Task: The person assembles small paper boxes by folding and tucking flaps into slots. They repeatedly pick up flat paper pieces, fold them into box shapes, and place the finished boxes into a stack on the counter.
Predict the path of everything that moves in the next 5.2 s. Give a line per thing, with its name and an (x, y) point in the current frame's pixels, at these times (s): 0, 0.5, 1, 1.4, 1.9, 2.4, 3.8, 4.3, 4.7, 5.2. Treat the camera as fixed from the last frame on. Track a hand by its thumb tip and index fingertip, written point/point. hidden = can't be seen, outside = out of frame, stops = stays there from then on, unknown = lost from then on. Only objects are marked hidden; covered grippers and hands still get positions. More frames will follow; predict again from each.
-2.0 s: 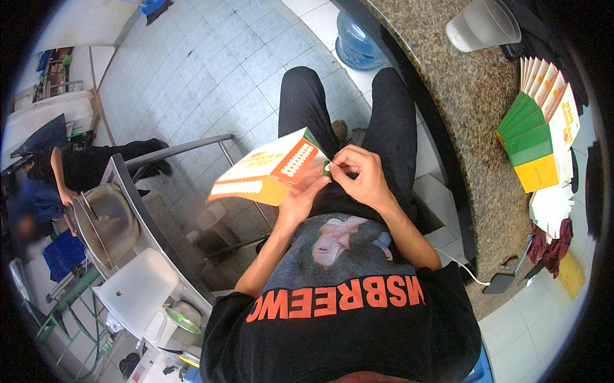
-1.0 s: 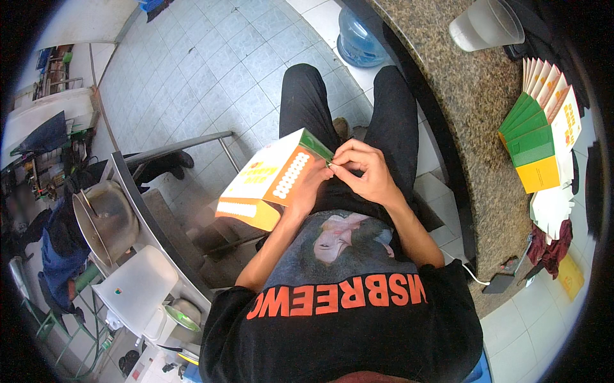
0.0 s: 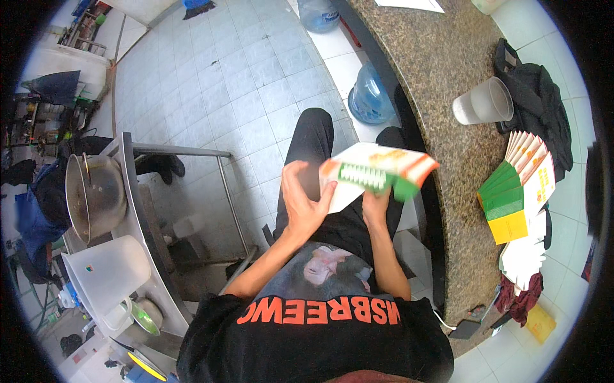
printed paper food box: (374, 172) (354, 179) (376, 193) (373, 208) (377, 197) (372, 214) (339, 165) (339, 161) (318, 172) (322, 167)
left hand: (326, 179)/(310, 168) (310, 176)/(309, 171) (322, 188)/(321, 183) (323, 190)/(324, 186) (324, 189)/(324, 186) (330, 195)/(328, 189) (354, 205)/(348, 188) (341, 181)/(339, 177) (345, 180)/(342, 172) (339, 191)/(341, 180)
right hand: (365, 177)/(375, 168) (320, 205)/(326, 185) (332, 193)/(341, 180) (335, 200)/(342, 182) (335, 188)/(343, 169) (338, 191)/(345, 169) (361, 166)/(365, 161) (365, 179)/(366, 174) (352, 183)/(357, 176) (349, 198)/(353, 188)

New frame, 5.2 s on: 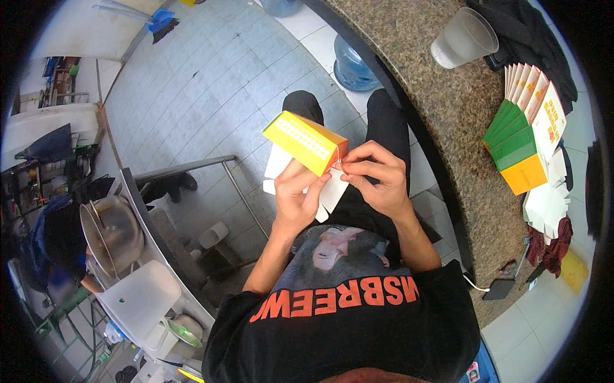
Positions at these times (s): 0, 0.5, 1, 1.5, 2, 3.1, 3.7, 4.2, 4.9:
printed paper food box: (305, 153) (312, 158) (309, 171) (311, 173) (312, 172) (314, 144) (322, 149) (355, 151) (364, 160)
left hand: (329, 173)/(328, 160) (334, 175)/(329, 168) (325, 173)/(318, 155) (339, 182)/(328, 169) (337, 176)/(329, 162) (290, 151)/(278, 145) (306, 166)/(311, 160) (329, 169)/(324, 163) (338, 177)/(336, 165)
right hand: (341, 178)/(342, 166) (347, 181)/(346, 170) (349, 174)/(351, 166) (350, 174)/(353, 167) (354, 184)/(350, 169) (348, 157)/(351, 132) (342, 153)/(336, 149) (343, 163)/(350, 157) (343, 172)/(342, 159)

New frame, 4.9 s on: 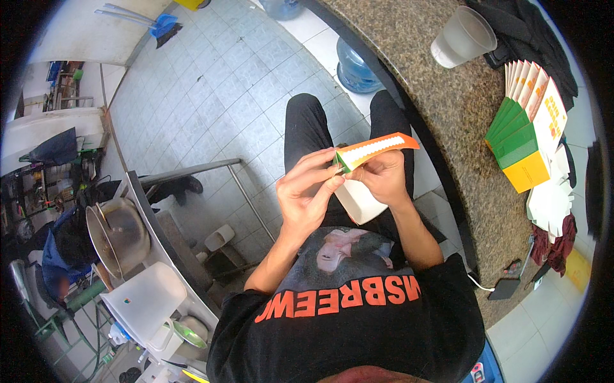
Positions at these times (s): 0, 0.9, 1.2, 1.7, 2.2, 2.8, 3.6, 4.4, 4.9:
printed paper food box: (366, 161) (370, 139) (315, 169) (329, 143) (311, 149) (312, 156) (307, 143) (327, 140) (347, 183)
left hand: (341, 177)/(339, 167) (324, 145)/(321, 140) (276, 127)/(276, 125) (325, 141)/(324, 136) (338, 155)/(334, 153) (336, 159)/(331, 154) (325, 151)/(320, 143) (322, 141)/(323, 135) (313, 165)/(303, 146)
right hand: (346, 173)/(345, 161) (337, 154)/(333, 136) (346, 197)/(367, 176) (354, 145)/(353, 138) (347, 162)/(346, 149) (350, 156)/(348, 149) (343, 152)/(341, 142) (335, 152)/(340, 124) (362, 142)/(354, 139)

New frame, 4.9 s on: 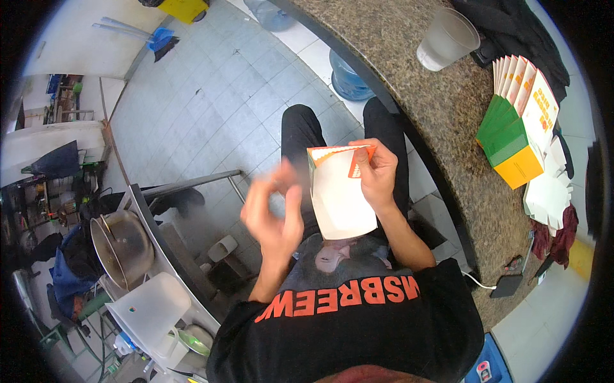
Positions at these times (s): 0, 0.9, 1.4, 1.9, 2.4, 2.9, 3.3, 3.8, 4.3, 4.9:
printed paper food box: (341, 190) (330, 195) (344, 197) (348, 209) (339, 200) (342, 191) (372, 179) (531, 200) (531, 120) (526, 107)
left hand: (306, 174)/(295, 156) (300, 212)/(311, 201) (305, 186)/(318, 206) (314, 184)/(321, 179) (322, 192)/(330, 193) (331, 193)/(325, 173) (354, 158)/(354, 134) (550, 148)/(549, 152) (507, 95)/(507, 82) (505, 95)/(497, 97)
right hand: (353, 149)/(345, 147) (344, 203)/(333, 203) (361, 186)/(349, 201) (363, 185)/(351, 182) (351, 193)/(347, 198) (354, 184)/(352, 193) (415, 180)/(376, 164) (535, 227)/(535, 181) (512, 134)/(529, 132) (500, 122)/(519, 123)

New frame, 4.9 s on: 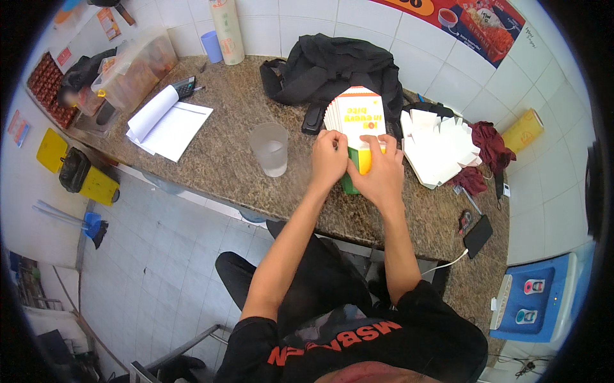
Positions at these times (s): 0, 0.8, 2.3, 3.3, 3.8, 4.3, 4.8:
printed paper food box: hidden hidden (439, 146) (450, 138) (369, 214) (213, 229) (213, 265)
left hand: (344, 136)/(342, 143) (339, 161)/(334, 163) (329, 162)/(328, 168) (333, 163)/(332, 171) (321, 230)/(271, 197) (220, 246)/(214, 227) (258, 279)/(258, 271)
right hand: (350, 162)/(366, 145) (340, 154)/(359, 135) (414, 174)/(427, 157) (468, 144)/(469, 145) (451, 194)/(442, 195) (267, 279)/(266, 243) (270, 237)/(249, 230)

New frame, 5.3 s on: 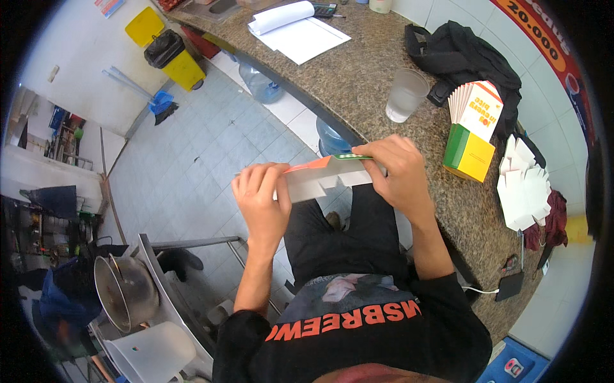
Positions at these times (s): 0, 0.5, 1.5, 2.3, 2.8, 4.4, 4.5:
printed paper food box: (321, 172) (288, 175) (302, 169) (297, 128) (353, 187) (369, 209) (369, 209)
left hand: (285, 180)/(284, 167) (325, 199)/(300, 185) (341, 217)/(332, 210) (289, 189)/(288, 180) (305, 205)/(310, 204) (322, 206)/(320, 205) (322, 205)/(320, 204)
right hand: (369, 157)/(362, 150) (351, 175)/(353, 171) (359, 164)/(359, 160) (331, 195)/(334, 174) (341, 187)/(337, 179) (332, 200)/(331, 178) (332, 200)/(331, 178)

